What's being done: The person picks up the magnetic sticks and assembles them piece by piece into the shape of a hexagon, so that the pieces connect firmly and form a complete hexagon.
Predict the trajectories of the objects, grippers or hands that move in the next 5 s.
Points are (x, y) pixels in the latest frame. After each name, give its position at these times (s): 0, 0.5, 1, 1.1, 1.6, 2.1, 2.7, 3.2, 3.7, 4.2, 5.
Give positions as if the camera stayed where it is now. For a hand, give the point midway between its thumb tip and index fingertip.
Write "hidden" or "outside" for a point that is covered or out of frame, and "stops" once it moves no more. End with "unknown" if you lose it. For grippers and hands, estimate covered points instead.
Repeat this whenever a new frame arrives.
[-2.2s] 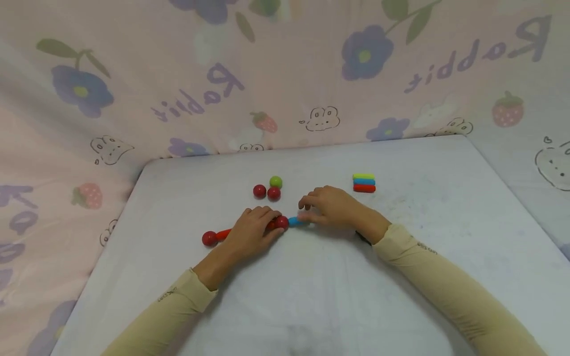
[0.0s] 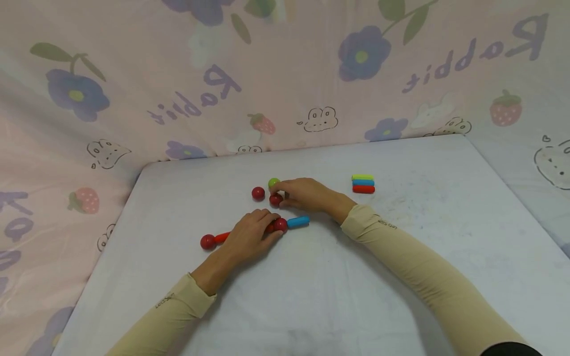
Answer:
red magnetic ball: (275, 200) (277, 200) (290, 201) (295, 202) (315, 207) (320, 214) (319, 221) stops
right hand: (278, 202) (278, 205) (292, 204) (297, 205) (316, 210) (321, 217) (321, 224) (319, 227) (318, 229) (317, 229) (369, 196)

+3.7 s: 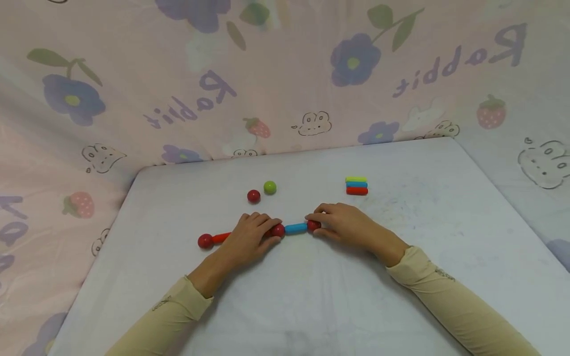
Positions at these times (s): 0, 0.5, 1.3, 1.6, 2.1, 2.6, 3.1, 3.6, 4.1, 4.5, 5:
red magnetic stick: (357, 191) (357, 191) (357, 191) (357, 191) (357, 194) (357, 194) (357, 197) (350, 198) (337, 210) (328, 219) (328, 220)
right hand: (313, 229) (312, 230) (362, 197) (367, 195) (365, 199) (362, 197) (360, 199) (355, 201) (342, 215) (332, 224) (332, 224)

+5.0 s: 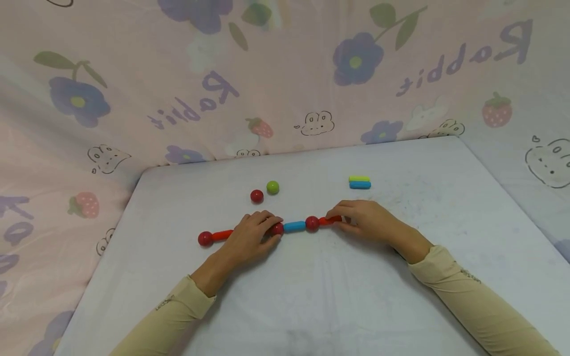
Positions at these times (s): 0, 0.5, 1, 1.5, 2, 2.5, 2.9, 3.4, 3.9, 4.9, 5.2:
right hand: (335, 224) (333, 226) (332, 226) (330, 214) (320, 204) (311, 199) (299, 197) (285, 195) (270, 194) (261, 198) (262, 200)

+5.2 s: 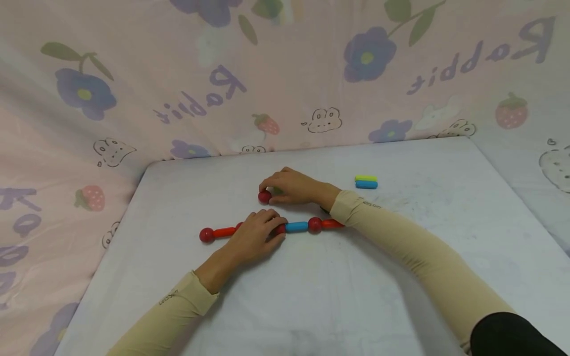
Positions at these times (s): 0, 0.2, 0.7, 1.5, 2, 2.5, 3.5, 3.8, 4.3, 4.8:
red magnetic ball: (265, 197) (265, 197) (278, 195) (293, 195) (310, 200) (324, 202) (332, 206) (339, 207) (352, 214) (352, 217)
green magnetic ball: (277, 190) (278, 190) (289, 189) hidden hidden (341, 202) (332, 192) (327, 192) stops
right hand: (267, 198) (268, 198) (280, 196) (296, 197) (313, 202) (326, 206) (336, 210) (342, 212) (355, 219) (356, 221)

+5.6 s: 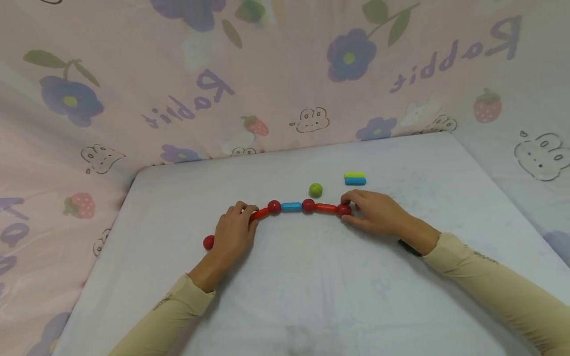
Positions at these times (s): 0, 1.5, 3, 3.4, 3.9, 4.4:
magnetic ball-and-stick chain: (261, 214) (259, 216) (252, 242) (249, 248) stops
blue magnetic stick: (291, 207) (285, 203) (262, 217) (256, 221) stops
red magnetic ball: (308, 206) (302, 202) (276, 208) (268, 211) stops
red magnetic stick: (326, 209) (319, 205) (293, 207) (285, 208) stops
red magnetic ball: (344, 211) (336, 208) (310, 205) (301, 205) stops
left hand: (258, 218) (251, 232) (253, 227) (248, 232) (250, 231) (256, 225)
right hand: (345, 213) (337, 211) (329, 201) (360, 184) (360, 188) (359, 190)

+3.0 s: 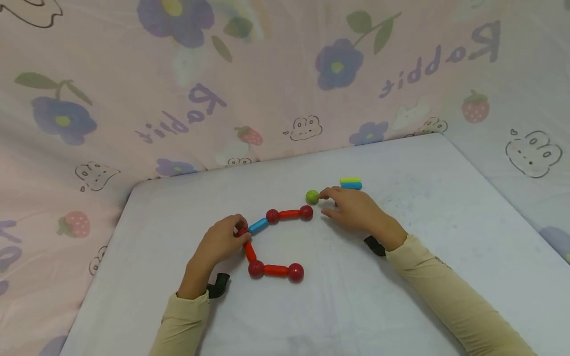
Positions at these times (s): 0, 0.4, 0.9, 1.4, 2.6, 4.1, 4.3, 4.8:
blue magnetic stick: (351, 185) (351, 185) (351, 189) (349, 192) (322, 208) (315, 210) stops
right hand: (325, 206) (355, 188) (356, 192) (354, 194) (328, 209) (320, 200) stops

